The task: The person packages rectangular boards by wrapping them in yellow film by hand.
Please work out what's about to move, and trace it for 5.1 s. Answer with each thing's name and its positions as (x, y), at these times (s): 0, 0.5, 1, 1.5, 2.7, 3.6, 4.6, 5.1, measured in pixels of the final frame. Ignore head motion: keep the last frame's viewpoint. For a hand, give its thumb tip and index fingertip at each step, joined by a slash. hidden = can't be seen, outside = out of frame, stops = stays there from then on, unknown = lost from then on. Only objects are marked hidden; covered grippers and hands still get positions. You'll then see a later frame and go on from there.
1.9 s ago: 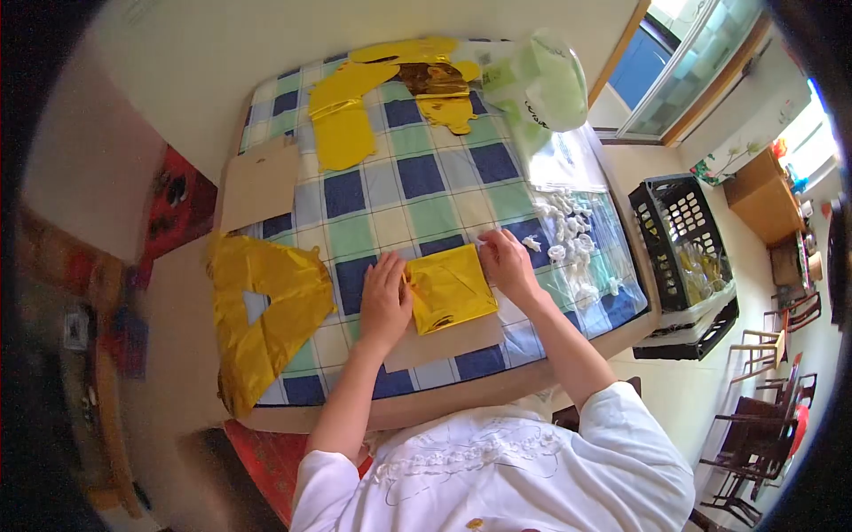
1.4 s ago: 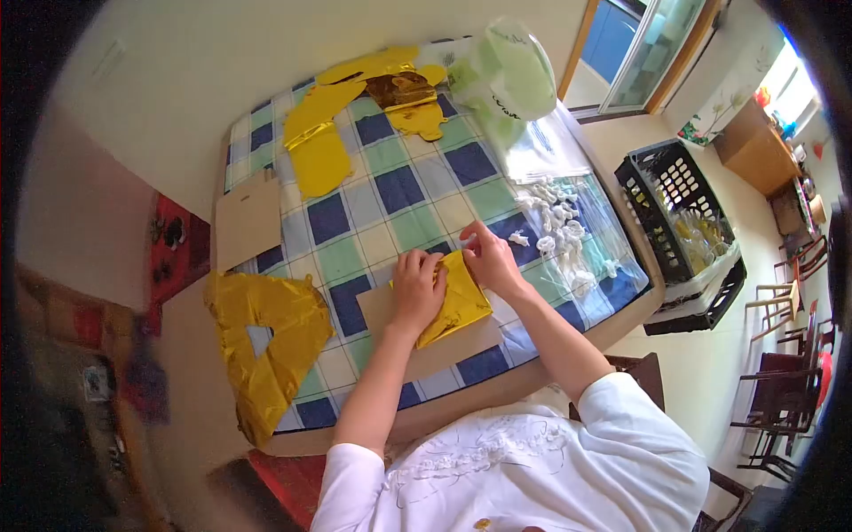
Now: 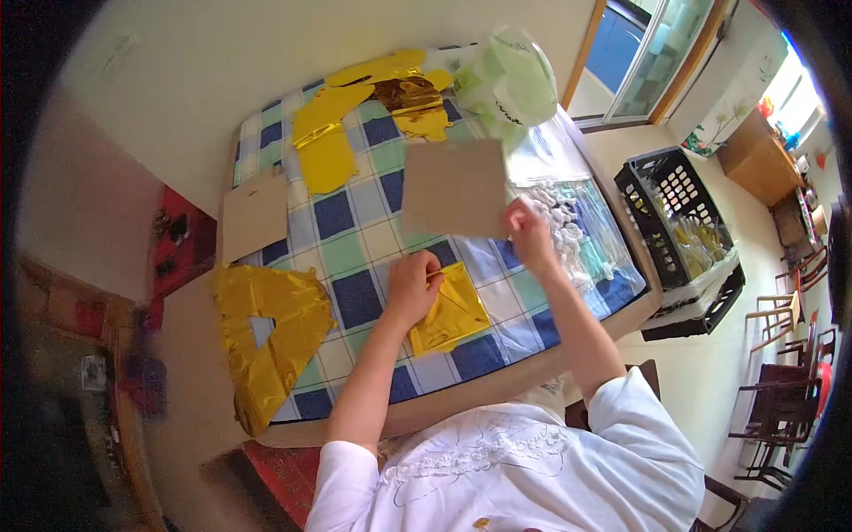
folded gold foil film: (446, 309) (441, 311) (438, 285) (433, 282) stops
brown cardboard board: (455, 189) (423, 260) (423, 264) (428, 285) stops
left hand: (441, 280)/(432, 270) (402, 299)/(390, 282) (374, 280)/(369, 263) (400, 335)/(392, 311) (423, 485)/(429, 454) (401, 292)/(384, 268) (424, 312)/(422, 286) (418, 310)/(430, 284)
right hand: (511, 221)/(509, 218) (491, 268)/(495, 257) (456, 246)/(456, 242) (685, 450)/(706, 445) (574, 531)/outside (470, 244)/(468, 215) (433, 279)/(422, 257) (434, 279)/(421, 258)

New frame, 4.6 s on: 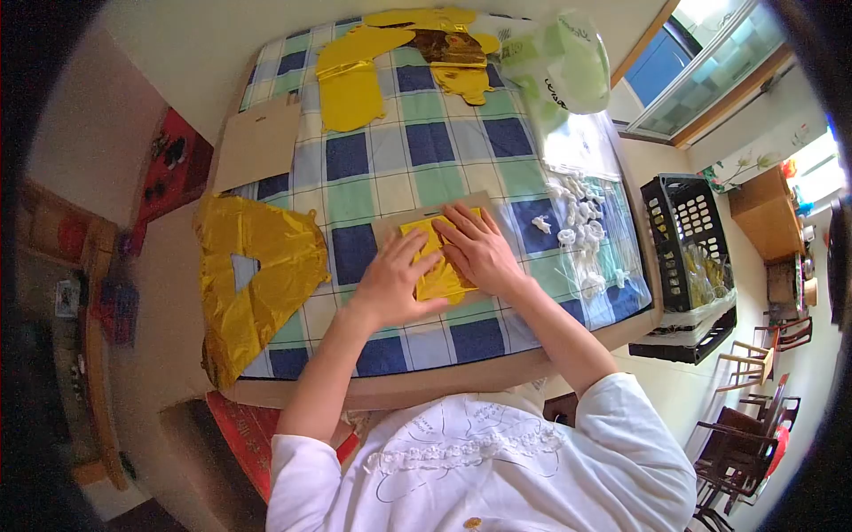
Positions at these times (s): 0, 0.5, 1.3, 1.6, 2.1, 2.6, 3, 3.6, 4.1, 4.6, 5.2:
folded gold foil film: (443, 259) (443, 257) (448, 244) stops
left hand: (433, 282)/(436, 253) (424, 278)/(444, 253) (420, 256)/(435, 239) stops
right hand: (448, 248)/(440, 221) (449, 247)/(439, 222) (483, 312)/(462, 292) (476, 283)/(463, 263) (448, 286)/(446, 260) (445, 314)/(435, 289) (432, 296)/(427, 265) (526, 298)/(524, 283) (591, 286)/(593, 272) (475, 270)/(468, 251) (466, 285)/(464, 256)

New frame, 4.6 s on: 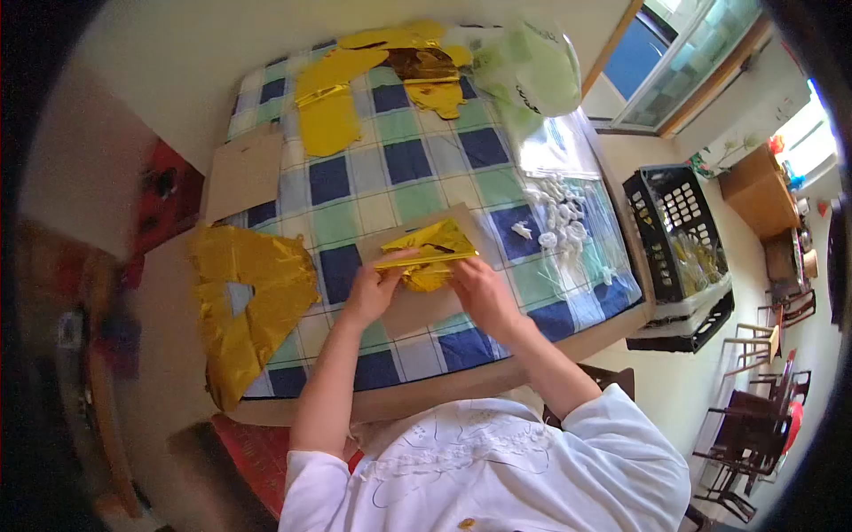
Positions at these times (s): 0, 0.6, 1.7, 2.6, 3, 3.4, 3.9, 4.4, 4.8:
left hand: (403, 268)/(414, 250) (403, 268)/(414, 251) (404, 278)/(416, 257) (400, 289)/(412, 273) (380, 284)/(384, 272) (375, 251)/(370, 249) (415, 265)/(401, 234) (431, 279)/(397, 238) (429, 278)/(397, 239)
right hand: (457, 280)/(449, 263) (450, 296)/(445, 268) (432, 298)/(423, 280) (427, 264)/(413, 231) (415, 268)/(408, 234) (413, 273)/(401, 243) (419, 267)/(410, 241) (440, 257)/(448, 215) (465, 249)/(461, 220)

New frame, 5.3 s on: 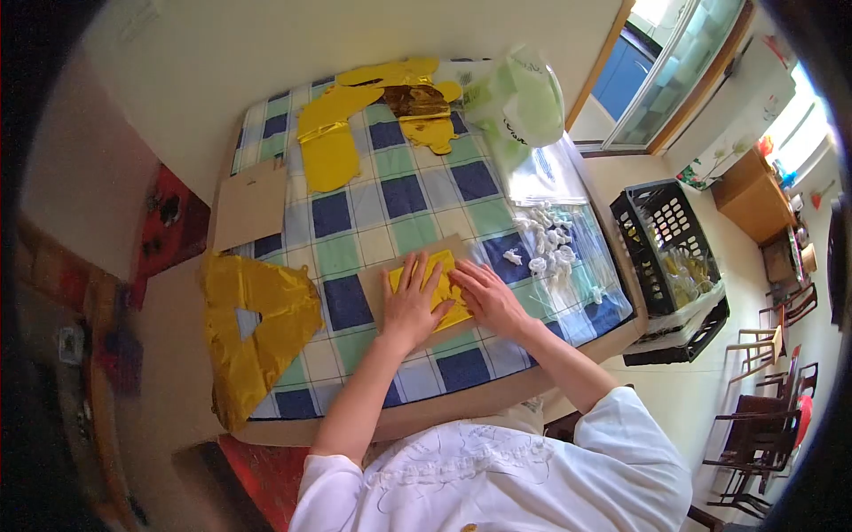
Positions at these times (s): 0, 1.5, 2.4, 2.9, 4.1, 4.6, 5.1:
left hand: (450, 302)/(438, 263) (440, 298)/(425, 260) (386, 317)/(383, 320) (398, 317)/(391, 328) (405, 327)/(402, 334) (403, 322)/(402, 331) (404, 318)/(407, 329)
right hand: (464, 294)/(453, 271) (435, 280)/(425, 249) (412, 288)/(410, 256) (410, 290)/(410, 255) (409, 291)/(409, 253) (407, 296)/(408, 254) (405, 302)/(405, 256)

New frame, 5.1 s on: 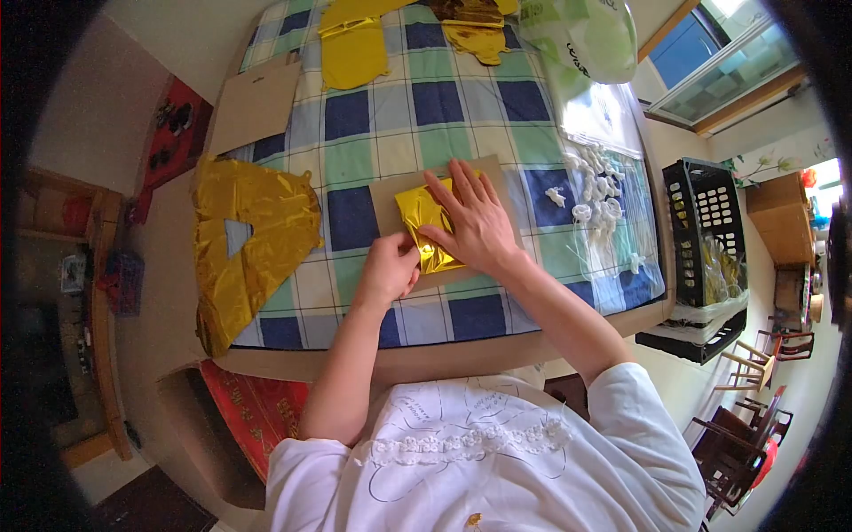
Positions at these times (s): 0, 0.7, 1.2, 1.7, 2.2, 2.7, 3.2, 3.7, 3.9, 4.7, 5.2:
left hand: (418, 246)/(420, 259) (413, 258)/(409, 253) (430, 294)/(434, 269) (422, 259)/(419, 236) (386, 197)/(380, 192) (418, 220)/(413, 188) (406, 221)/(405, 181) (402, 217)/(390, 174) (390, 198)/(375, 160) (420, 278)/(420, 251) (414, 260)/(413, 242)

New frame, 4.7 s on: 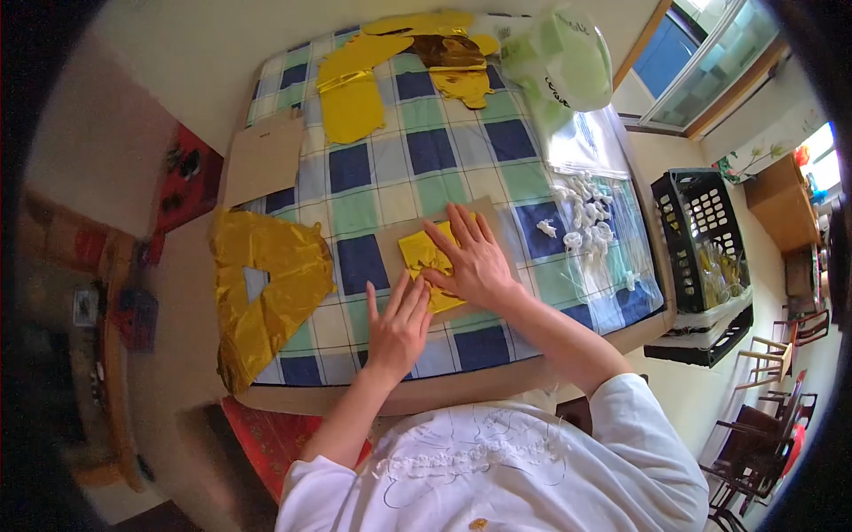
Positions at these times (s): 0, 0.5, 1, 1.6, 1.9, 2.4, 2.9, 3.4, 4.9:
folded gold foil film: (439, 266) (438, 268) (444, 266) (456, 260) (456, 262) (456, 261) (453, 264) (468, 265) (463, 293)
brown cardboard board: (442, 262) (442, 262) (442, 262) (442, 262) (442, 262) (442, 262) (442, 262) (460, 268) (459, 295)
clear plastic bag: hidden hidden hidden (589, 143) (579, 144) (540, 126) (453, 166) (447, 162) (415, 196)
left hand: (427, 315)/(425, 290) (420, 299)/(417, 282) (433, 263)/(418, 232) (447, 274)/(412, 235) (448, 276)/(413, 237) (448, 274)/(413, 234) (446, 274)/(411, 236) (436, 248)/(411, 211) (444, 238)/(447, 216)
right hand: (427, 272)/(430, 219) (426, 271)/(429, 217) (436, 258)/(432, 218) (486, 238)/(487, 205) (566, 151)/(580, 139) (559, 126)/(557, 123) (477, 206)/(489, 183) (484, 248)/(489, 228) (483, 273)/(507, 235)

